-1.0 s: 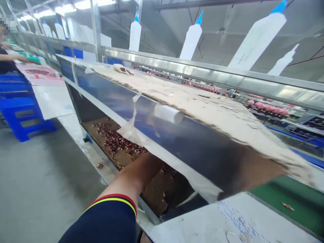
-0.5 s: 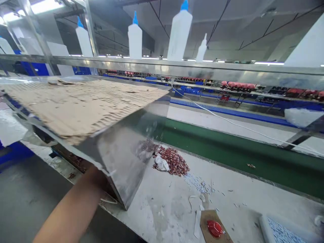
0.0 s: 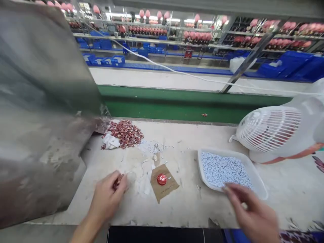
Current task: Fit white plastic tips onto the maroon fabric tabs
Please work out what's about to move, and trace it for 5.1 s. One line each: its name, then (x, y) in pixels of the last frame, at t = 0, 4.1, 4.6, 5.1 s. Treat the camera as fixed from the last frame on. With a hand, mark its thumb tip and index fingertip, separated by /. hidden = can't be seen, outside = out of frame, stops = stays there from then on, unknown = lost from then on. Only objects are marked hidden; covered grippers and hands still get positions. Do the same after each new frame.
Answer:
handful of maroon tabs: (117, 182) (129, 167) stops
right hand: (222, 187)/(222, 185) (169, 193)/(187, 195) (165, 203)/(186, 201) (225, 174)/(227, 170)

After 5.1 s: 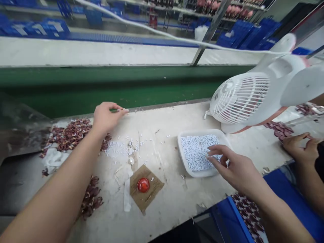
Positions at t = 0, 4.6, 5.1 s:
right hand: (206, 158)/(206, 153) outside/(183, 230) outside

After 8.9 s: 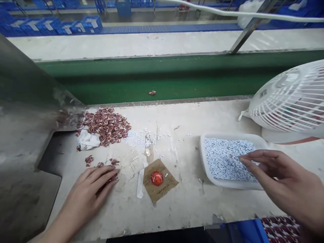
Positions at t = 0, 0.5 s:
left hand: (114, 181)/(119, 174) (106, 181)/(118, 171)
right hand: (242, 160)/(248, 160) (213, 193)/(220, 191)

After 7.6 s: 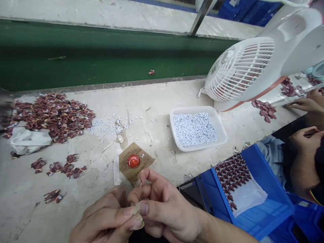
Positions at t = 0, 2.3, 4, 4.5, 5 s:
maroon tab: (137, 215) hidden (200, 66) stops
maroon tab: hidden hidden (166, 224) (149, 227) (146, 217)
left hand: (134, 213)/(137, 217) (116, 104)/(108, 105) unknown
right hand: (138, 231)/(139, 187) (199, 138)/(199, 138) (156, 225)/(148, 186) outside/(156, 198) outside/(154, 186)

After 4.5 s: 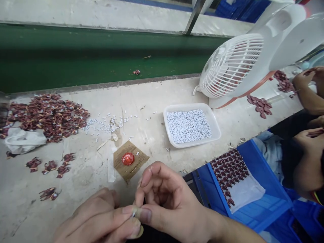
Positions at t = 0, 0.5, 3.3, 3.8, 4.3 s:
maroon tab: (135, 217) (134, 209) hidden hidden hidden
right hand: outside/(143, 191) (122, 236)/(143, 180) (127, 208)/(159, 193) (155, 181)/(166, 170) (189, 125)/(188, 122)

